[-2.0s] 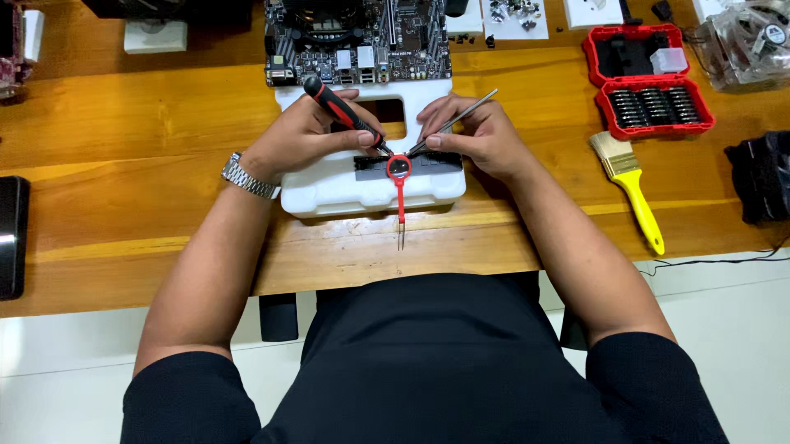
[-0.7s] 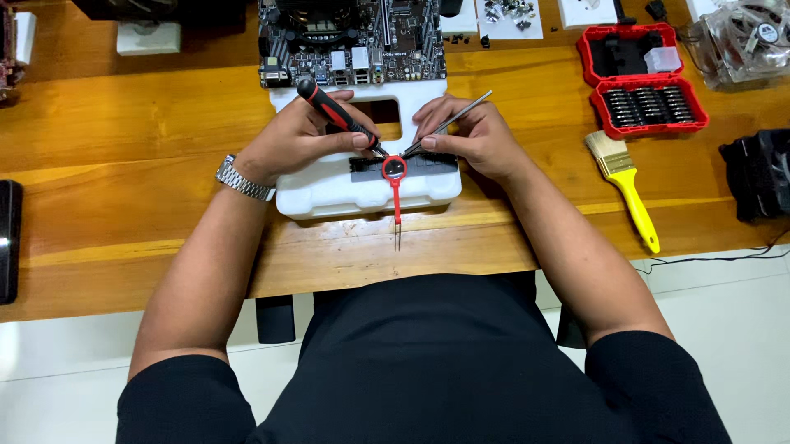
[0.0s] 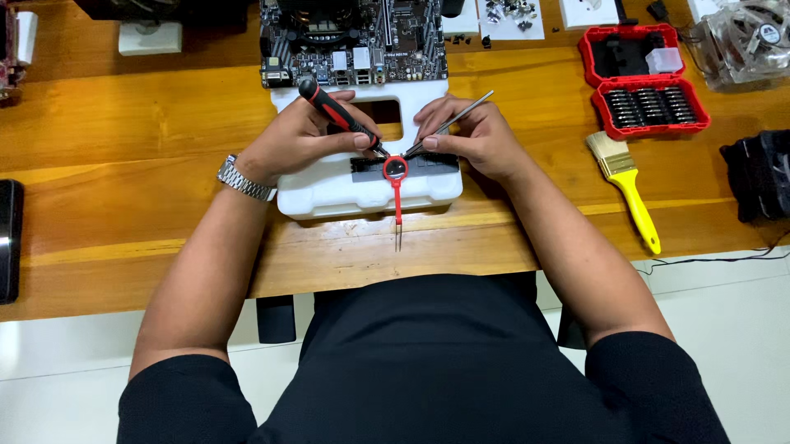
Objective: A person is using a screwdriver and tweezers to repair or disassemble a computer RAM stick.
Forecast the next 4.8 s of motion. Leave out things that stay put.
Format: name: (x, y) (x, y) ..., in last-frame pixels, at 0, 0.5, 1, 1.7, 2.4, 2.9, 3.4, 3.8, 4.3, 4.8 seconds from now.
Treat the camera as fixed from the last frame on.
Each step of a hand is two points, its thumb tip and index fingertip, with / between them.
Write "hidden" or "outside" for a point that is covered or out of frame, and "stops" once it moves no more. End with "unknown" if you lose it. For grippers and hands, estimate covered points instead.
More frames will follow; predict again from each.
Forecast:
red and black screwdriver: (341, 115) (342, 115) (340, 115) (339, 114) (339, 113) (338, 114) (340, 114) (338, 111) (350, 110) (453, 83)
thin silver metal tool: (451, 121) (451, 121) (450, 122) (450, 121) (450, 121) (451, 120) (451, 121) (458, 110) (473, 84) (471, 124)
left hand: (370, 139)/(379, 132) (370, 140)/(378, 132) (370, 139)/(378, 131) (371, 139)/(379, 131) (371, 139)/(378, 133) (370, 139)/(379, 131) (371, 138)/(379, 132) (370, 133)/(377, 123) (382, 122)/(382, 98) (477, 114)/(442, 97)
right hand: (422, 146)/(427, 137) (422, 147)/(428, 139) (421, 147)/(424, 138) (422, 146)/(427, 138) (422, 146)/(427, 137) (422, 146)/(426, 136) (421, 147)/(426, 138) (430, 129)/(433, 124) (458, 89)/(443, 69) (435, 119)/(439, 97)

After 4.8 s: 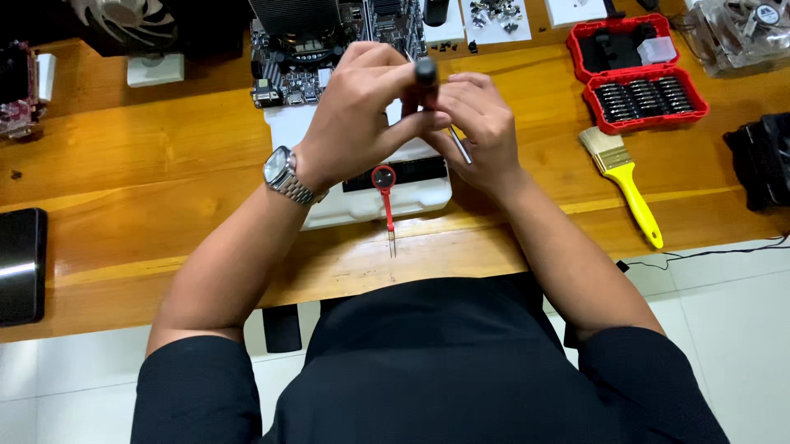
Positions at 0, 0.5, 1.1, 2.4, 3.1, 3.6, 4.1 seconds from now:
red and black screwdriver: (427, 89) (463, 94) (543, 51) (439, 101) stops
thin silver metal tool: (449, 127) (461, 109) (386, 56) (355, 92) (345, 92) (320, 80) (313, 78)
left hand: (450, 117)/(417, 103) (439, 72)/(419, 86) (370, 83)/(364, 80) (373, 123)/(364, 122) (359, 105)/(366, 109) (339, 92)/(354, 93) (324, 80)/(264, 15)
right hand: (414, 125)/(416, 103) (428, 108)/(424, 105) (479, 74)/(460, 66) (421, 120)/(415, 110) stops

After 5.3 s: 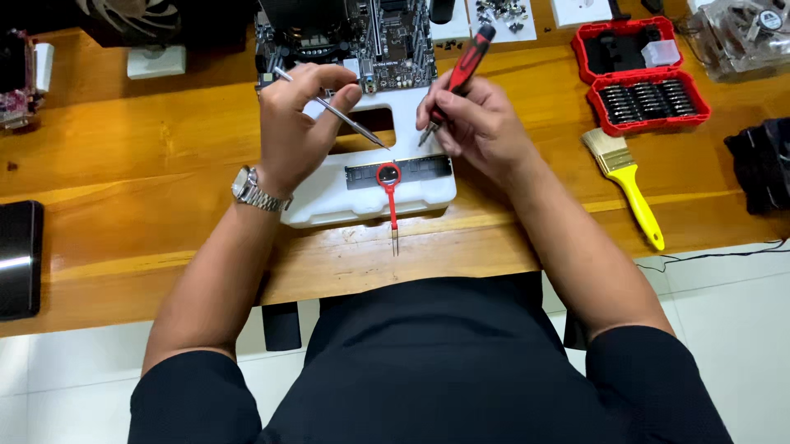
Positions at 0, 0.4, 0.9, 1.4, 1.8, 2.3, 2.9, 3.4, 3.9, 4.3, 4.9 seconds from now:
red and black screwdriver: (457, 81) (424, 86) (427, 85) (457, 75) (451, 86) (435, 98) (435, 102) (431, 109) stops
thin silver metal tool: (331, 109) (350, 76) (347, 66) (326, 99) (336, 107) (344, 117) stops
left hand: (353, 85)/(351, 86) (367, 40)/(355, 50) (382, 85)/(392, 78) (367, 127)/(387, 84) (373, 135)/(384, 114) (377, 140)/(369, 145) (380, 147)/(358, 153) stops
right hand: (436, 99)/(429, 107) (397, 125)/(402, 126) (398, 117)/(407, 127) (426, 92)/(423, 106) (436, 88)/(425, 114) (417, 113)/(417, 109) (421, 112)/(421, 109) (419, 124)/(419, 112) (415, 126)/(418, 117) (418, 129)/(420, 111) (415, 123)/(420, 114)

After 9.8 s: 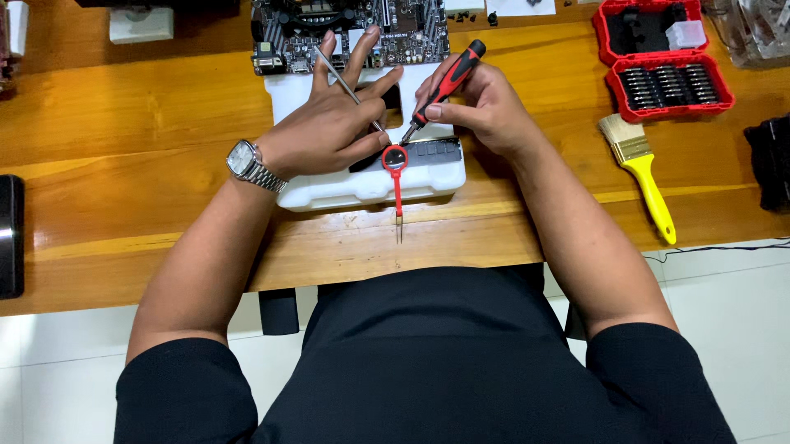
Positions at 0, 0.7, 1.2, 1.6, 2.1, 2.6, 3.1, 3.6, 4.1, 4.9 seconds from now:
red and black screwdriver: (444, 89) (444, 89) (445, 88) (444, 90) (444, 90) (444, 89) (444, 90) (444, 90) (444, 91) (467, 64)
thin silver metal tool: (351, 94) (352, 95) (352, 94) (352, 95) (352, 96) (352, 96) (352, 97) (352, 96) (352, 97) (337, 82)
left hand: (390, 135)/(362, 134) (389, 135)/(365, 136) (388, 136)/(364, 137) (389, 136)/(365, 137) (388, 138)/(365, 138) (389, 137)/(365, 137) (388, 138)/(364, 137) (388, 139)/(364, 141) (388, 140)/(367, 138) (379, 113)/(382, 112)
right hand: (425, 112)/(430, 98) (425, 112)/(429, 100) (425, 112)/(429, 102) (425, 112)/(429, 101) (424, 112)/(430, 103) (426, 112)/(430, 101) (425, 114)/(431, 102) (426, 112)/(431, 107) (423, 114)/(429, 103) (452, 78)/(454, 69)

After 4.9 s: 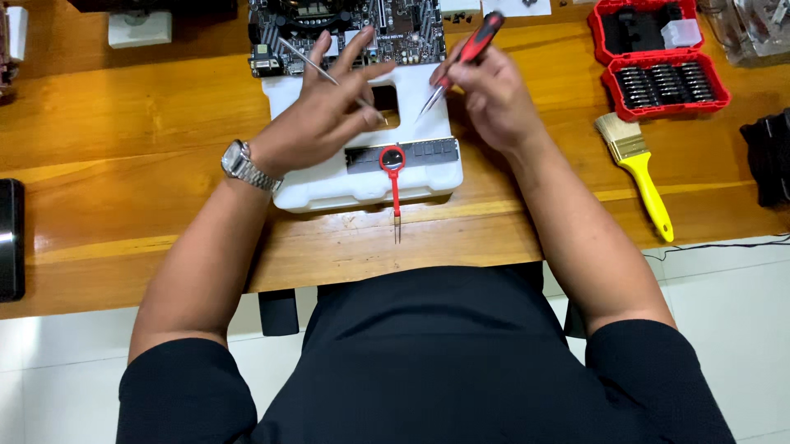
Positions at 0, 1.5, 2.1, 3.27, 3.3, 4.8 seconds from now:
red and black screwdriver: (463, 62) (526, 91) (531, 89) (532, 88) (533, 88) (528, 93)
thin silver metal tool: (333, 81) (282, 119) (292, 122) stops
left hand: (375, 112)/(379, 111) (275, 114)/(285, 135) (286, 116)/(294, 136) stops
right hand: (448, 76)/(450, 68) (535, 85)/(514, 92) (539, 87)/(519, 91) (537, 86)/(519, 92) (538, 86)/(520, 91) (533, 92)/(516, 96)

